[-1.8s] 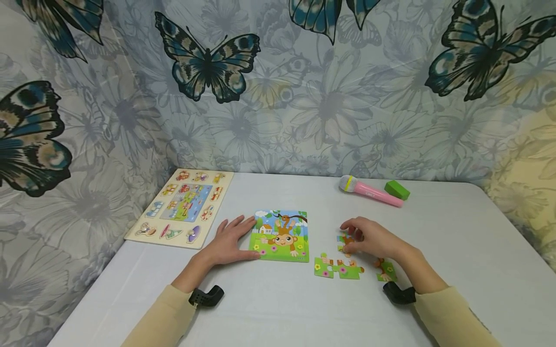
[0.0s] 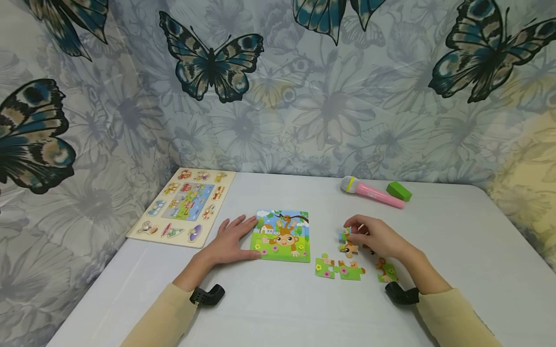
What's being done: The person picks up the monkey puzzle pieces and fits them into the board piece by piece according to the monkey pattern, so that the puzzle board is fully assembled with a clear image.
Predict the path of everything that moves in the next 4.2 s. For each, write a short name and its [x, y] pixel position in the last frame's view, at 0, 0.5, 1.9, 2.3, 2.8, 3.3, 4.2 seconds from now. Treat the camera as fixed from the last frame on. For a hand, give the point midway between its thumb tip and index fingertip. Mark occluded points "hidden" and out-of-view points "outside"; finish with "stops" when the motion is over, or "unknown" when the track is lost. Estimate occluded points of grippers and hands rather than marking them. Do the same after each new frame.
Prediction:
jigsaw piece with monkey face and house edge: [348, 244] [332, 238] [283, 234] stops
right hand: [354, 234] [340, 228] [288, 223] [289, 226] [287, 227] [283, 236] [284, 237]

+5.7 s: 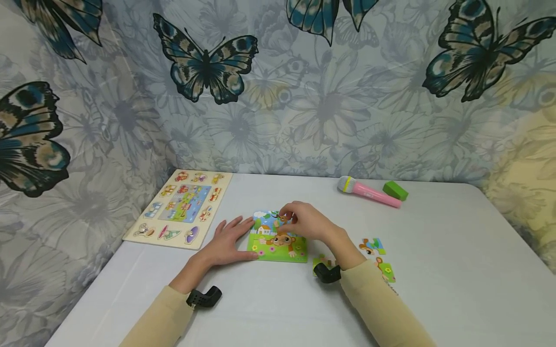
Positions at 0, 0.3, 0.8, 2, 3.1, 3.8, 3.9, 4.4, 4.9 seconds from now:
right hand: [287, 225] [300, 226] [333, 232] [373, 244] [375, 246] [378, 242] [377, 242] [379, 241] [377, 235]

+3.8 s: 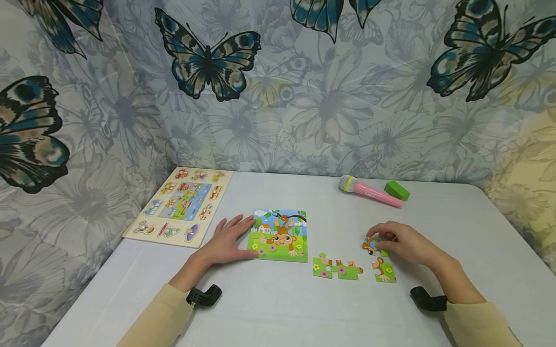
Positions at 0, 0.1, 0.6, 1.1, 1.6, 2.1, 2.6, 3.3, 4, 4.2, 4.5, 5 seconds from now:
jigsaw piece with monkey eye and tree: [374, 247] [375, 247] [376, 246] [373, 243] [361, 234] [331, 231] [308, 232] [293, 230] stops
right hand: [380, 243] [379, 242] [380, 241] [379, 235] [366, 229] [338, 226] [314, 228] [300, 228] [297, 229] stops

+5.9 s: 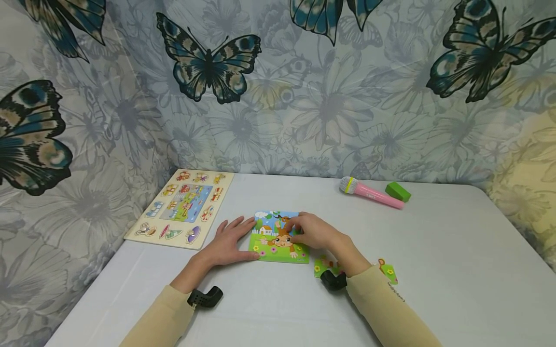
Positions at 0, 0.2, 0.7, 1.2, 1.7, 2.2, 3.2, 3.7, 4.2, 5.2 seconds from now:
right hand: [295, 238] [295, 239] [295, 238] [298, 233] [308, 233] [320, 247] [328, 268] [329, 269] [330, 268] [331, 262]

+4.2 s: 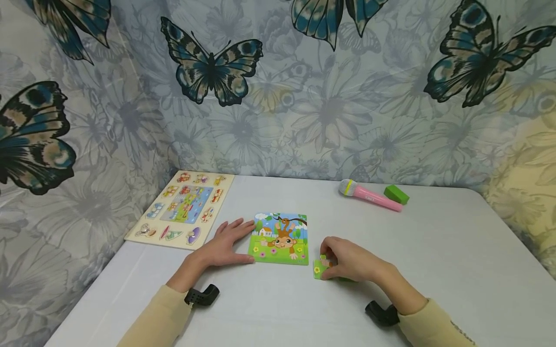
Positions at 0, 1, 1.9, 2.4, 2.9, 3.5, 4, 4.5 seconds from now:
green corner jigsaw piece with flowers: [322, 268] [323, 269] [321, 265] [302, 255] [283, 247] [268, 245] [262, 246] [261, 247]
right hand: [329, 269] [331, 263] [329, 257] [312, 249] [293, 241] [277, 238] [271, 240] [268, 241]

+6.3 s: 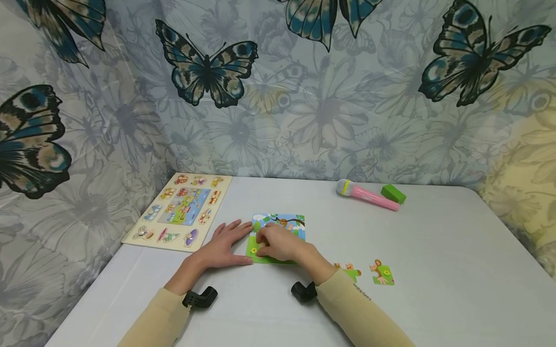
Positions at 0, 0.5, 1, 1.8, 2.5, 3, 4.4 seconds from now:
right hand: [264, 251] [263, 253] [267, 244] [316, 241] [344, 265] [348, 270] [347, 269]

